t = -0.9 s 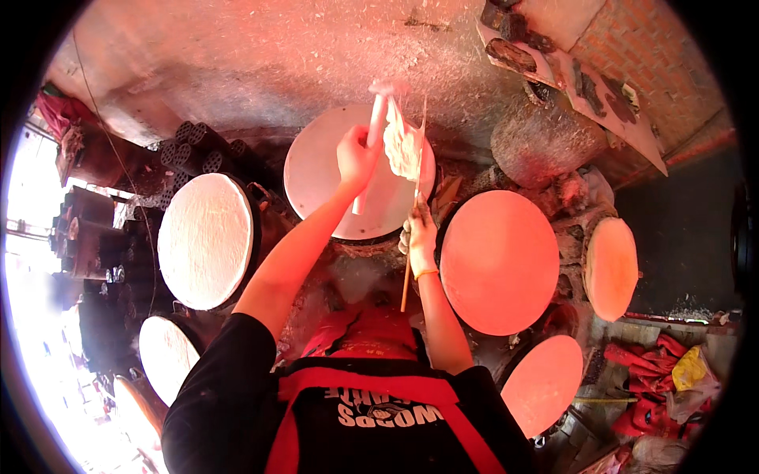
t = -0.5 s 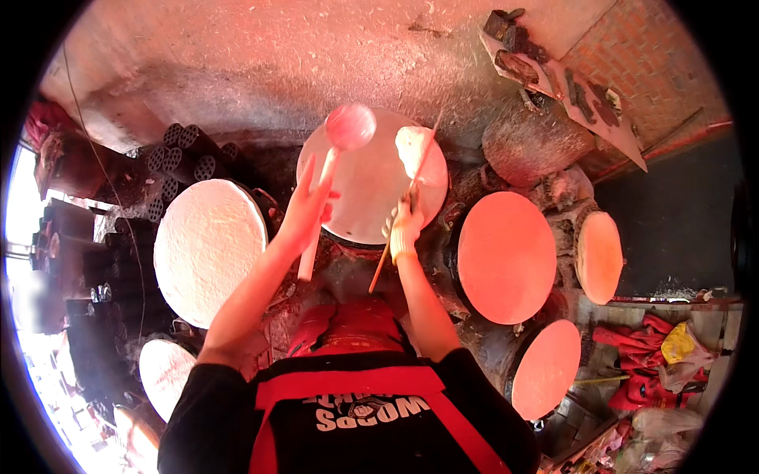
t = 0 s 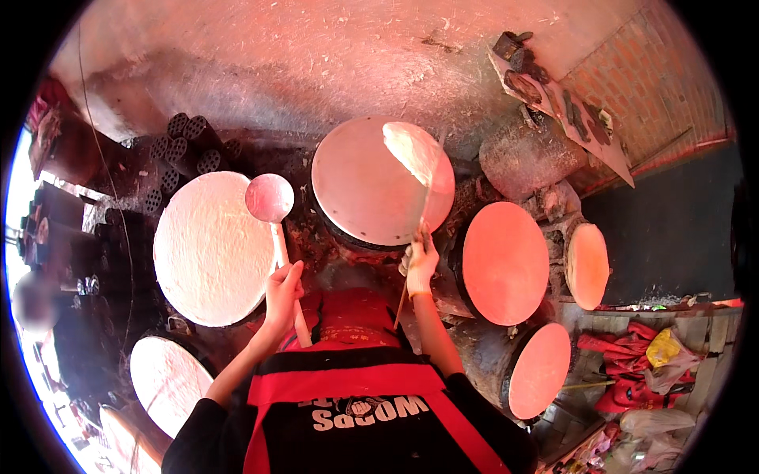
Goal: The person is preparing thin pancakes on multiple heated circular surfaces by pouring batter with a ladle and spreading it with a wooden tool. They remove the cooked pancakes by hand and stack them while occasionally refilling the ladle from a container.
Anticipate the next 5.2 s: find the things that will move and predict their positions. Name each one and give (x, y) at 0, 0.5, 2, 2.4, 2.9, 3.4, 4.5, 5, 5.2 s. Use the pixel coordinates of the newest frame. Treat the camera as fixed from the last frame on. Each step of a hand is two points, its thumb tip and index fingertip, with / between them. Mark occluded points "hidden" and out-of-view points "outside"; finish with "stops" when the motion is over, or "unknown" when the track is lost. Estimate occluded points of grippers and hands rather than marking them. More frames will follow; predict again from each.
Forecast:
metal ladle with wooden handle: (279, 239) (289, 263) (331, 314) (298, 315) (240, 376) (264, 364) (355, 318) (364, 283) (374, 237)
long wooden spreader stick: (423, 219) (431, 212) (444, 223) (429, 263) (315, 210) (370, 250) (431, 248) (440, 241) (450, 260)
left hand: (300, 263)/(297, 280) (310, 280)/(312, 295) (341, 320)/(353, 324) (308, 332)/(323, 336) (261, 394)/(273, 397) (285, 383)/(297, 387) (362, 332)/(367, 332) (372, 290)/(372, 294) (381, 243)/(380, 251)
right hand: (416, 235)/(424, 223) (430, 219)/(431, 207) (472, 246)/(460, 238) (450, 309)/(446, 293) (312, 212)/(310, 209) (372, 246)/(372, 237) (435, 247)/(429, 236) (441, 256)/(440, 242) (451, 272)/(453, 257)

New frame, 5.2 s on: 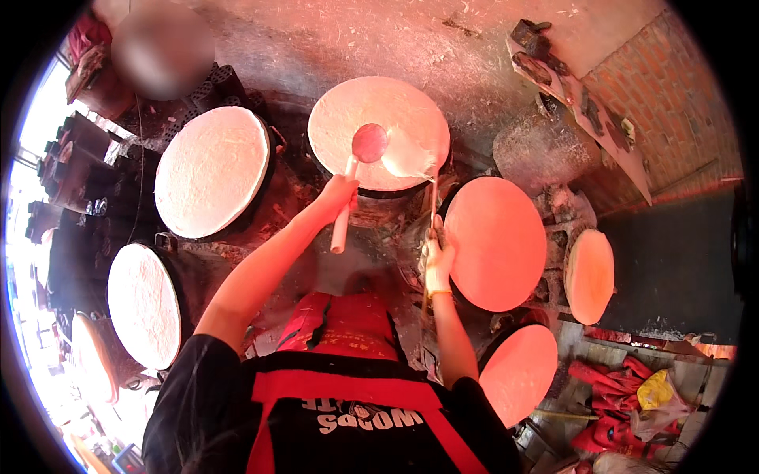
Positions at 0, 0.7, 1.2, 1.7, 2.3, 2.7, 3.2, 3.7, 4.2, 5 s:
metal ladle with wooden handle: (352, 175) (309, 216) (255, 291) (163, 324) (190, 387) (257, 451) outside outside outside (172, 436)
long wooden spreader stick: (432, 219) (354, 217) (442, 183) (364, 194) (157, 254) (173, 386) (238, 452) hidden (84, 301) (155, 391)
thin round cooked pancake: (162, 422) (162, 422) (162, 422) (162, 422) (162, 422) (162, 422) (190, 458) (101, 415) (98, 361) (97, 385)
left hand: (359, 183)/(356, 191) (316, 214)/(314, 221) (263, 297)/(267, 297) (169, 332)/(177, 328) (190, 384)/(194, 383) (256, 448)/(256, 441) outside outside outside (179, 439)/(178, 441)
right hand: (430, 231)/(435, 218) (375, 254)/(375, 236) (428, 190)/(429, 185) (357, 192)/(348, 189) (189, 248)/(179, 230) (177, 365)/(179, 357) (214, 432)/(209, 428) (59, 388)/(61, 380) (91, 314)/(95, 312) (185, 387)/(173, 385)

